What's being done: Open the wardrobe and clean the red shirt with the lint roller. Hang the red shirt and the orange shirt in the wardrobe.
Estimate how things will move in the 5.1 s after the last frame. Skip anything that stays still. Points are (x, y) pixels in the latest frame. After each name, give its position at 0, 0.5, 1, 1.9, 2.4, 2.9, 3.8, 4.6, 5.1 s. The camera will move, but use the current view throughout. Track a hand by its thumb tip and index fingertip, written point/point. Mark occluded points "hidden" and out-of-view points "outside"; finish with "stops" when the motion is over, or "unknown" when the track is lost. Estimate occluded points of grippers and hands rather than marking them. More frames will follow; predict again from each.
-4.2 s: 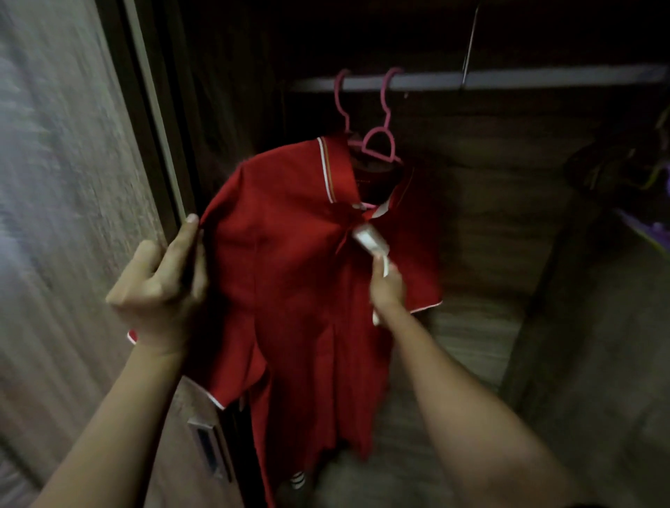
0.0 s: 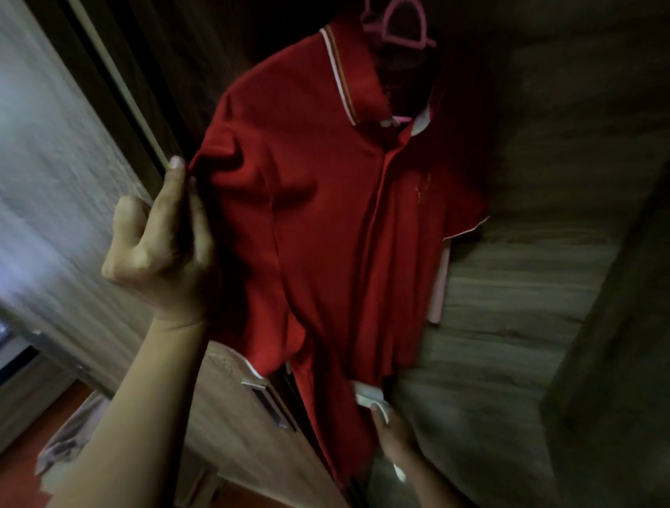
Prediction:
white lint roller: hidden (342, 176) (381, 406) hidden hidden hidden hidden hidden hidden
red polo shirt with white trim: hidden hidden (352, 237) (415, 147) stops

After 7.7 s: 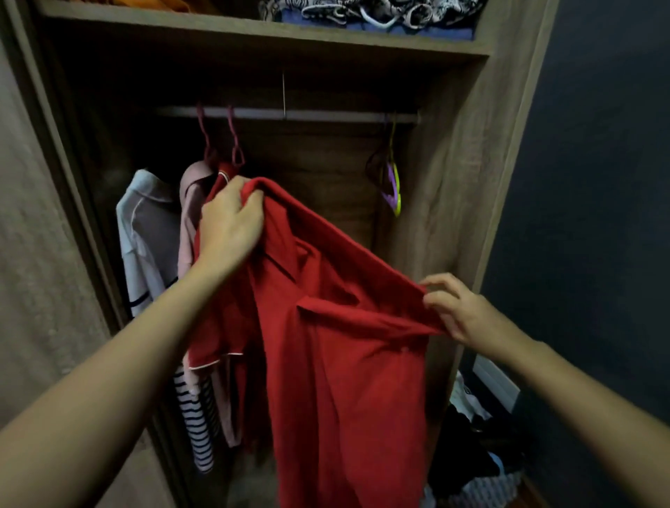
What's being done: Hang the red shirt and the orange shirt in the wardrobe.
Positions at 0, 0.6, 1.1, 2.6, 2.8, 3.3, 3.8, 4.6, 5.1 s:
red polo shirt with yellow and blue trim: (345, 361) (336, 341) (415, 328) (322, 333) (328, 346) (358, 380) (348, 403) (311, 422) (290, 376)
purple plastic hanger: (388, 186) (388, 186) (391, 170) (276, 294) (276, 283) (296, 299) (309, 308) (317, 305) (301, 263)
left hand: (254, 193)/(259, 201) (284, 243)/(279, 246) (404, 166)/(393, 181) (239, 324)/(255, 360) (247, 320)/(260, 358) (313, 416)/(309, 402) (245, 401)/(240, 391) (247, 342)/(242, 332) (247, 284)/(232, 280)
right hand: (434, 307)/(416, 293) (411, 256)/(395, 245) (410, 256)/(397, 241) (331, 252)/(302, 229) (299, 264)/(305, 256) (301, 258)/(325, 269) (320, 275)/(343, 283) (345, 279)/(353, 299) (322, 251)/(323, 253)

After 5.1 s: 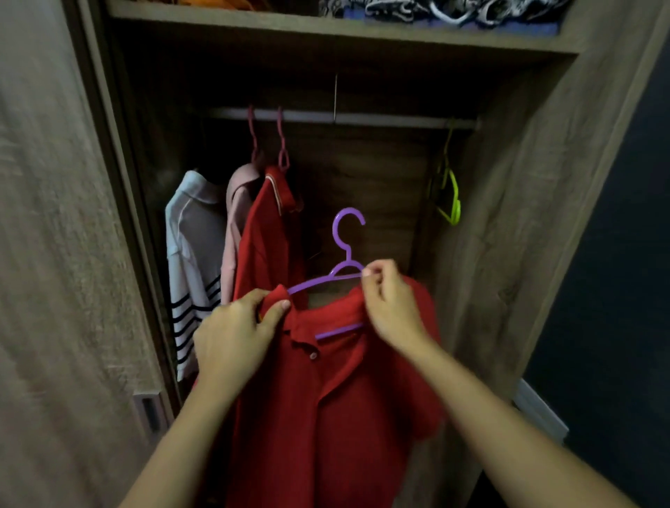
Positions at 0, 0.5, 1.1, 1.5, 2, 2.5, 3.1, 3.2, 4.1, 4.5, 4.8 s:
red polo shirt with white trim: (264, 241) (264, 241) (287, 263) (294, 247) (243, 178) stops
red polo shirt with yellow and blue trim: (330, 403) (330, 331) (355, 262) (348, 256) (299, 165) stops
purple plastic hanger: (345, 278) (370, 194) (357, 136) (356, 141) hidden hidden hidden hidden hidden (371, 134) (371, 134)
orange T-shirt: (215, 3) (215, 3) (215, 3) (215, 3) (215, 3) outside outside hidden outside (446, 499) (493, 446)
left hand: (289, 297)/(274, 291) (286, 197)/(275, 190) (291, 198)/(295, 173) (298, 194)/(300, 179) outside outside outside outside (219, 320)/(261, 301) (314, 304)/(339, 297) (414, 252)/(412, 241)
right hand: (369, 267)/(368, 268) (332, 209)/(349, 211) (351, 179)/(352, 160) (351, 170)/(351, 160) (314, 59)/(315, 51) outside/(227, 2) outside outside (549, 209)/(554, 193) (572, 305)/(522, 296) (510, 276)/(472, 266)

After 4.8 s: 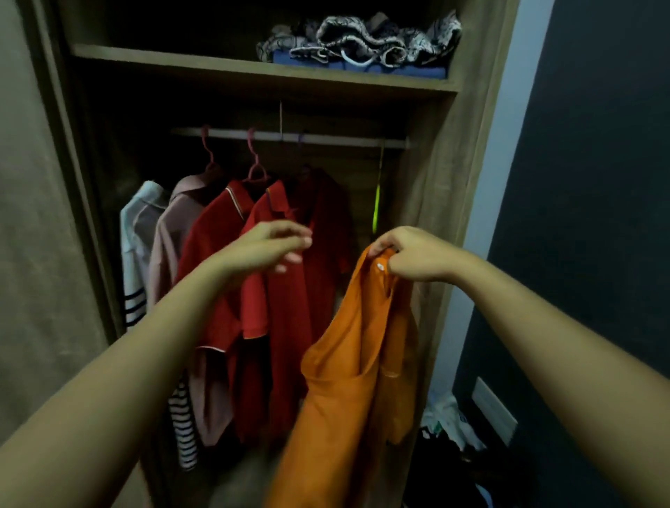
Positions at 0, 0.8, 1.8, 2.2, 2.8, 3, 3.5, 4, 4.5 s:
orange T-shirt: (351, 388) (386, 325) (373, 359) (349, 411) (347, 422) (353, 397) (311, 428) (254, 432) (227, 427)
lime green plastic hanger: (377, 204) (371, 175) (243, 247) (291, 240) (265, 260) (308, 259) (316, 290) (279, 277) (257, 279)
left hand: (314, 245)/(316, 236) (371, 179)/(369, 181) (108, 297)/(122, 282) (174, 291)/(187, 279) (309, 390)/(305, 370) (253, 386)/(256, 368) (226, 318)/(226, 300) (210, 294)/(215, 277) (198, 290)/(199, 281)
right hand: (386, 262)/(363, 257) (410, 250)/(389, 232) (383, 225)/(376, 198) (338, 216)/(343, 192) (318, 223)/(324, 219) (361, 228)/(363, 224) (366, 275)/(363, 277) (370, 273)/(359, 269) (339, 291)/(344, 266)

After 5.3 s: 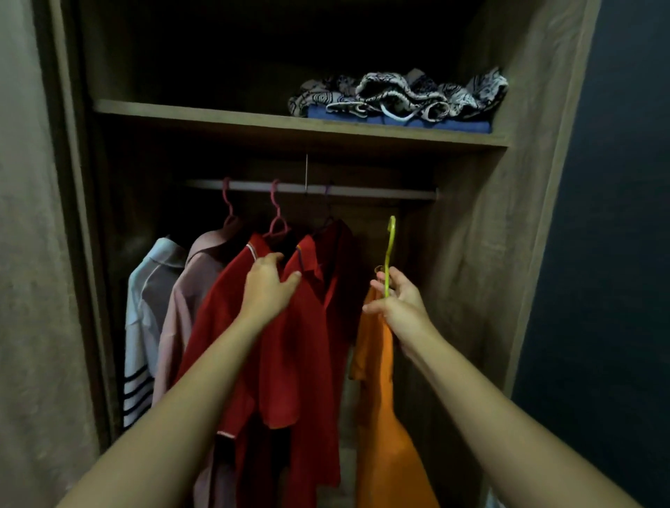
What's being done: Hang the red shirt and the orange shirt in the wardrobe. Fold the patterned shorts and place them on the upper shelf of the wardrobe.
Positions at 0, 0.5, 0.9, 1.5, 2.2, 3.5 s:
red polo shirt with yellow and blue trim: (309, 351) (324, 293) (327, 299) (325, 263) stops
orange T-shirt: (385, 419) (379, 327) (395, 333) (393, 272) stops
lime green plastic hanger: (388, 274) (385, 216) (390, 223) stops
black and white patterned shorts: (400, 97) (400, 97) (400, 97) (400, 98) (397, 87) outside
left hand: (300, 276)/(280, 258) (330, 270)/(326, 266) (330, 268)/(326, 263) (373, 78)/(371, 53) (337, 61)/(337, 49) (112, 372)/(139, 351)
right hand: (367, 308)/(389, 266) (379, 241)/(381, 218) (384, 234)/(384, 226) (439, 100)/(443, 80) (458, 53)/(460, 49) (466, 413)/(448, 374)

